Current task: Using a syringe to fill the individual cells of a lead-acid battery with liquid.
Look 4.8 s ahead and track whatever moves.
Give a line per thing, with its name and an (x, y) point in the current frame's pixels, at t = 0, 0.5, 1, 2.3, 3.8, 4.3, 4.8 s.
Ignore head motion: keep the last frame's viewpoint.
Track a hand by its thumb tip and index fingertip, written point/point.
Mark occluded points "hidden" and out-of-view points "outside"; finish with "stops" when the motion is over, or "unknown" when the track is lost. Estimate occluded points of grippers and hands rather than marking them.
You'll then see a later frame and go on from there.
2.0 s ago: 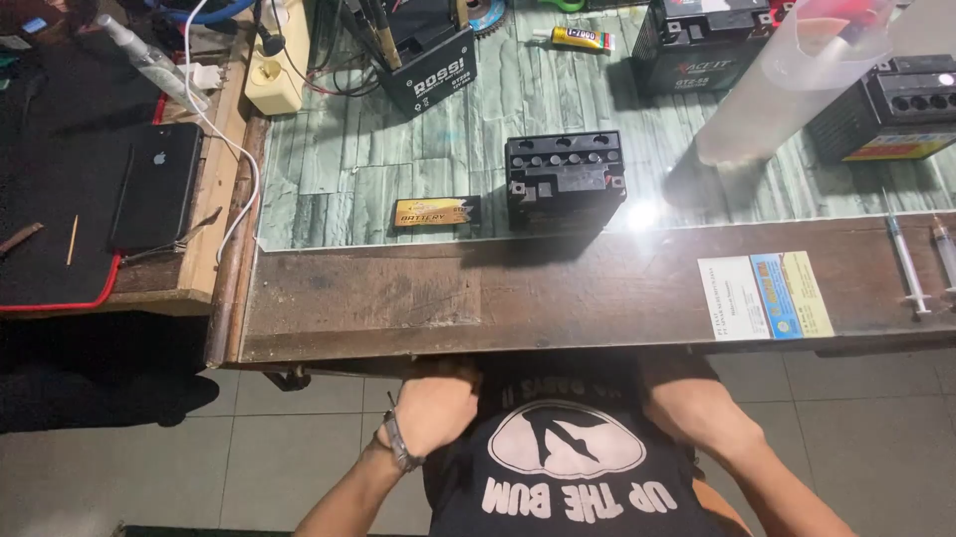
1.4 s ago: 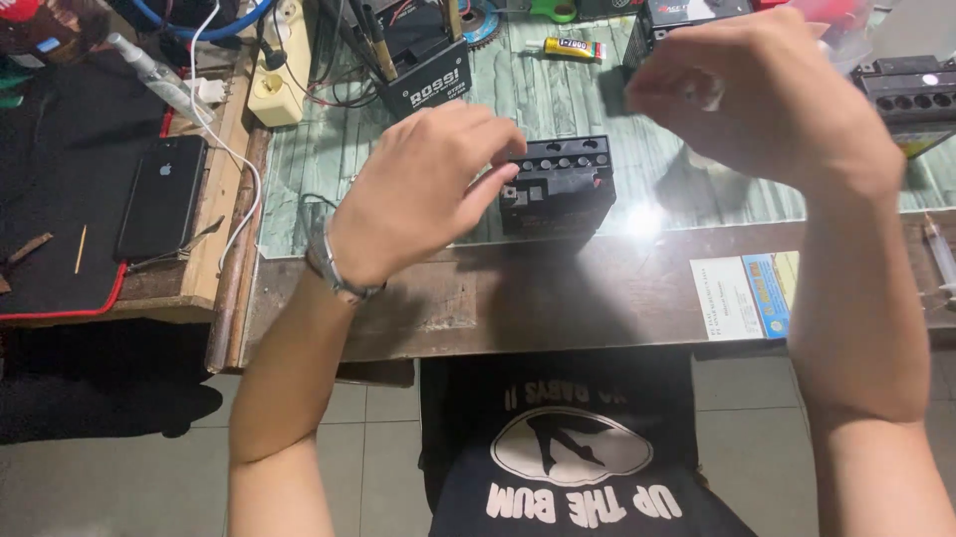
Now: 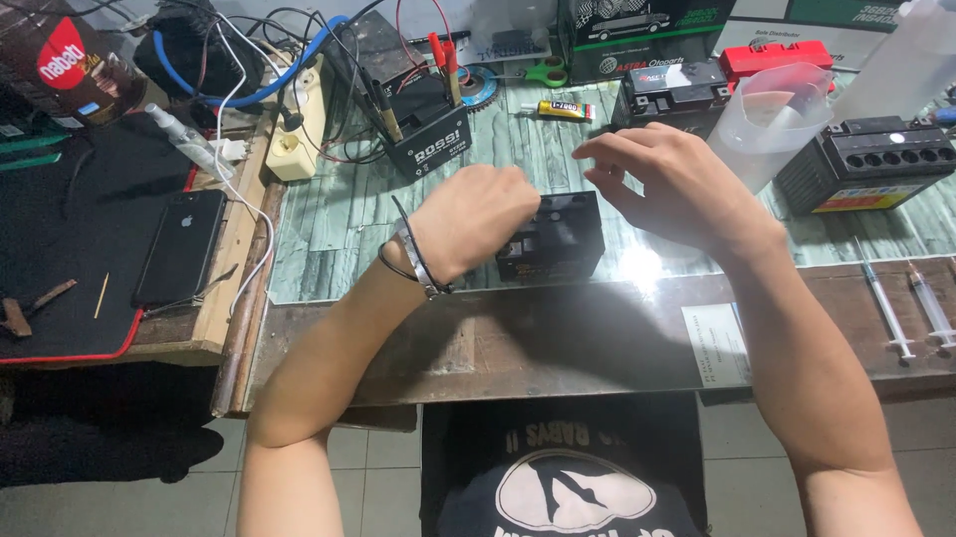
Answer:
left hand: (510, 198)/(511, 220) (511, 212)/(502, 221) (510, 211)/(511, 222) (503, 212)/(513, 221) (497, 198)/(505, 199) (509, 216)/(522, 216) (518, 215)/(521, 214)

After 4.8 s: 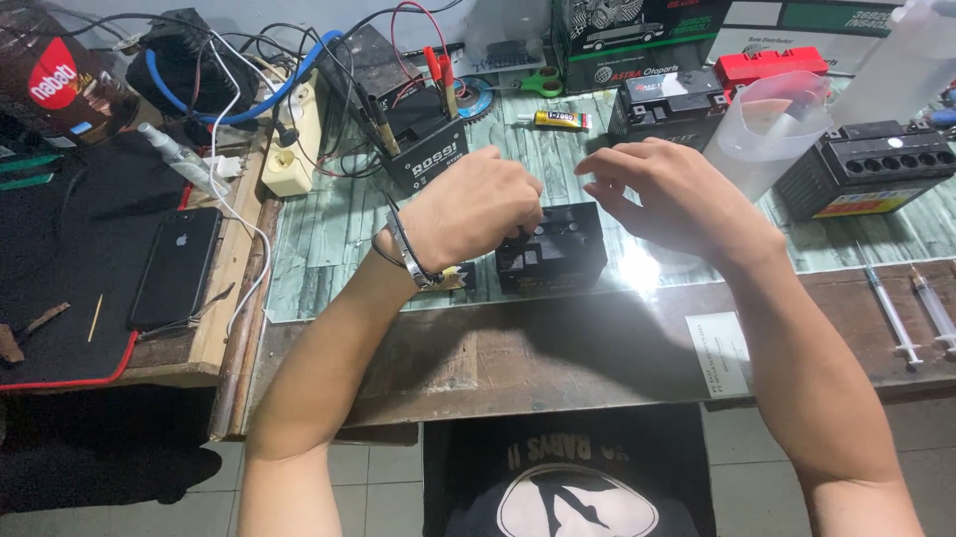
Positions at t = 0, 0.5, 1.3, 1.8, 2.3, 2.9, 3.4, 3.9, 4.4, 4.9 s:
left hand: (517, 229)/(520, 228) (512, 228)/(516, 229) (421, 233)/(428, 231) (438, 253)/(439, 248) (431, 249)/(439, 246) (524, 212)/(537, 217) (522, 228)/(534, 228) (526, 230)/(540, 230) (528, 228)/(535, 231) (520, 216)/(529, 225)

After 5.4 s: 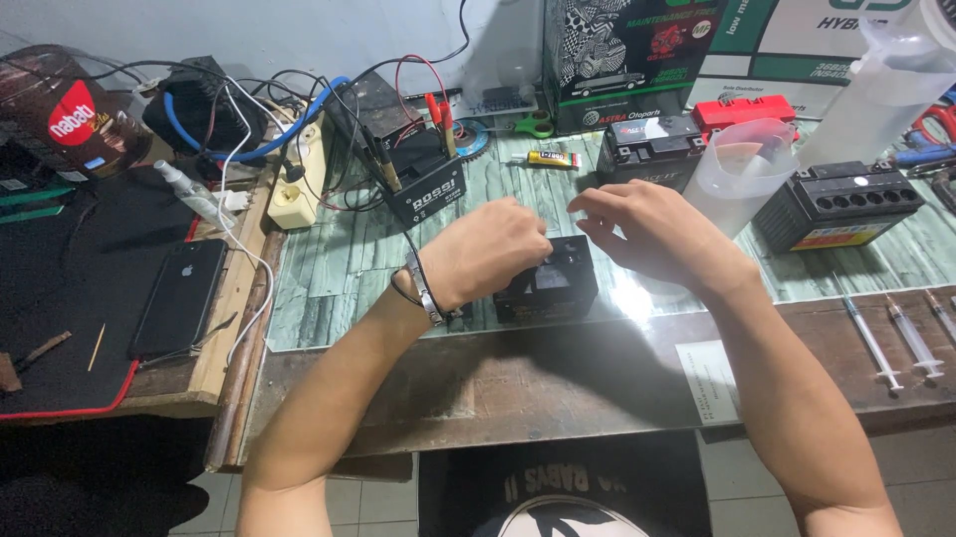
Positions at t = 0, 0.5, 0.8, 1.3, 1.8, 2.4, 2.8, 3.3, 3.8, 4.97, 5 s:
left hand: (513, 245)/(525, 257) (484, 229)/(491, 234) (411, 245)/(425, 248) (417, 268)/(414, 263) (438, 283)/(434, 271) (441, 288)/(436, 278) (441, 276)/(434, 276) (433, 267)/(439, 271) (551, 257)/(567, 257) (541, 252)/(549, 255) (540, 253)/(549, 255)

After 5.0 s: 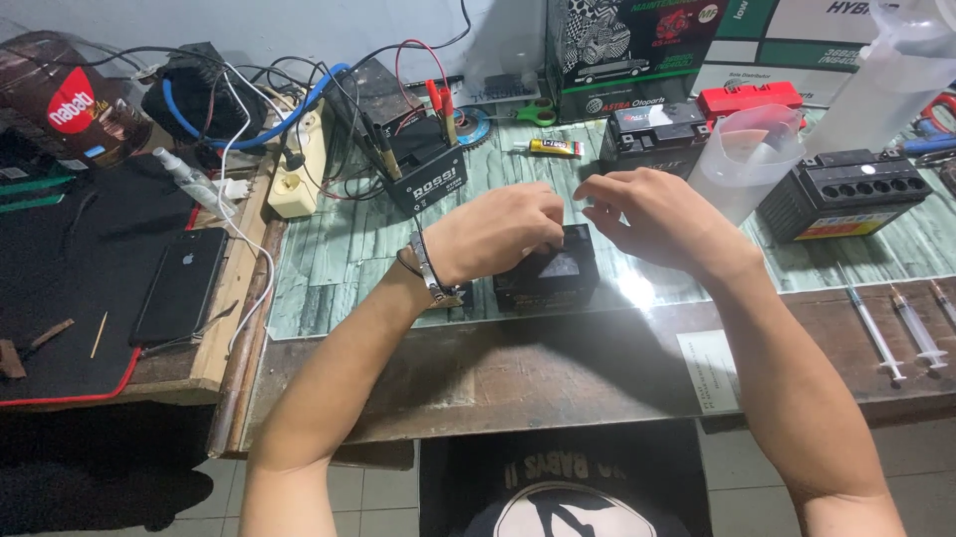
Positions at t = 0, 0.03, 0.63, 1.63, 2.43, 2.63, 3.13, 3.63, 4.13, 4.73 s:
small black rubber cell cap: hidden hidden hidden (412, 257) (422, 278) stops
left hand: (541, 243)/(550, 246) (541, 244)/(550, 246) (543, 244)/(552, 242) (406, 257)/(414, 254) (419, 276)/(430, 271) (420, 280)/(431, 271) (437, 250)/(440, 248) (556, 239)/(569, 243) (560, 236)/(569, 243) (557, 234)/(557, 243)

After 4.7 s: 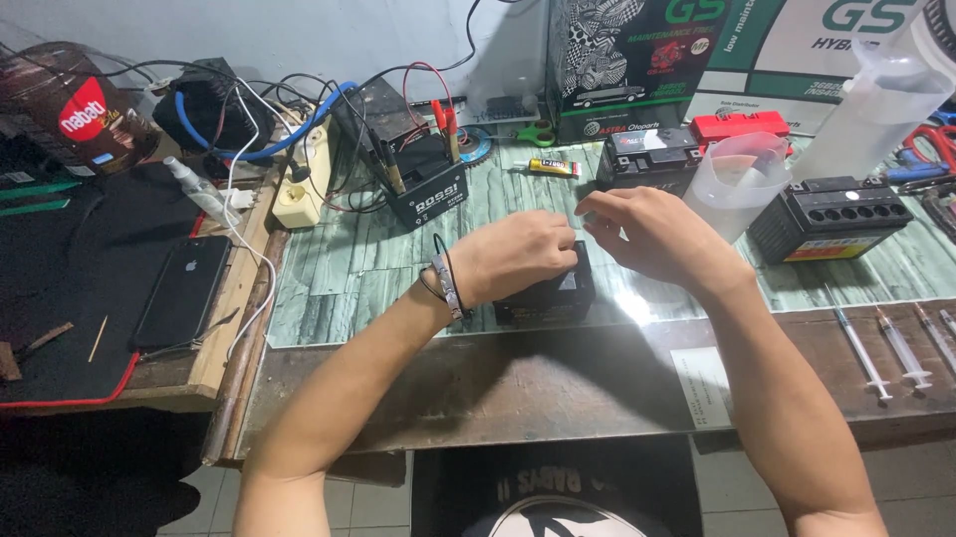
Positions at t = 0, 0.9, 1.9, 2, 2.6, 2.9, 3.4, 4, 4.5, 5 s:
left hand: (554, 248)/(554, 257) (409, 265)/(416, 264) (406, 286)/(409, 287) (408, 285)/(409, 287) (506, 238)/(513, 234) (573, 252)/(579, 254) (571, 250)/(569, 248) (567, 242)/(575, 248) (563, 238)/(573, 249) (571, 242)/(581, 248)
right hand: (594, 224)/(602, 230) (588, 224)/(594, 229) (587, 226)/(583, 219) (586, 226)/(582, 218) (593, 221)/(592, 223) (598, 223)/(598, 220) (599, 220)/(596, 218) (602, 223)/(598, 222) stops

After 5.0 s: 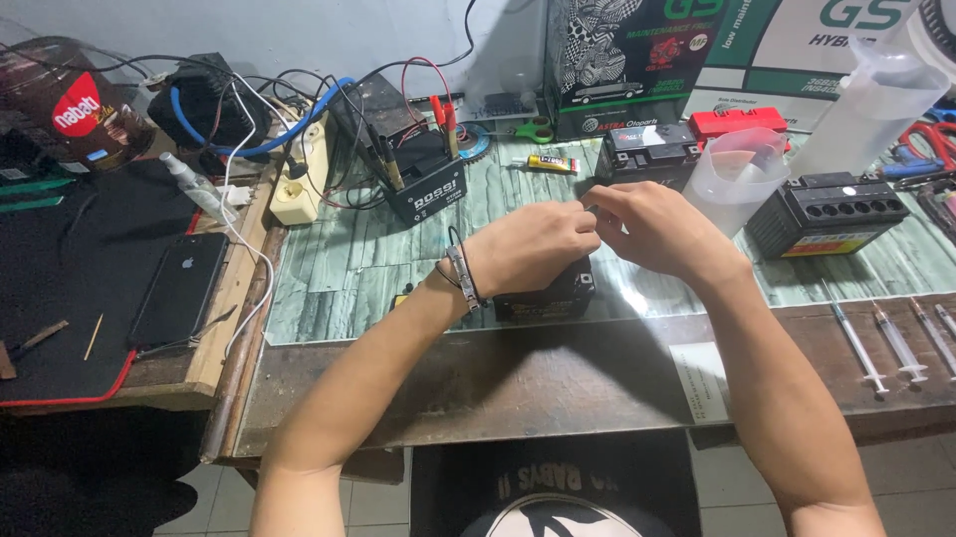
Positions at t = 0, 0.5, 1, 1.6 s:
left hand: (570, 241)/(580, 247) (571, 248)/(577, 246) (577, 256)/(591, 249) (415, 235)/(419, 233)

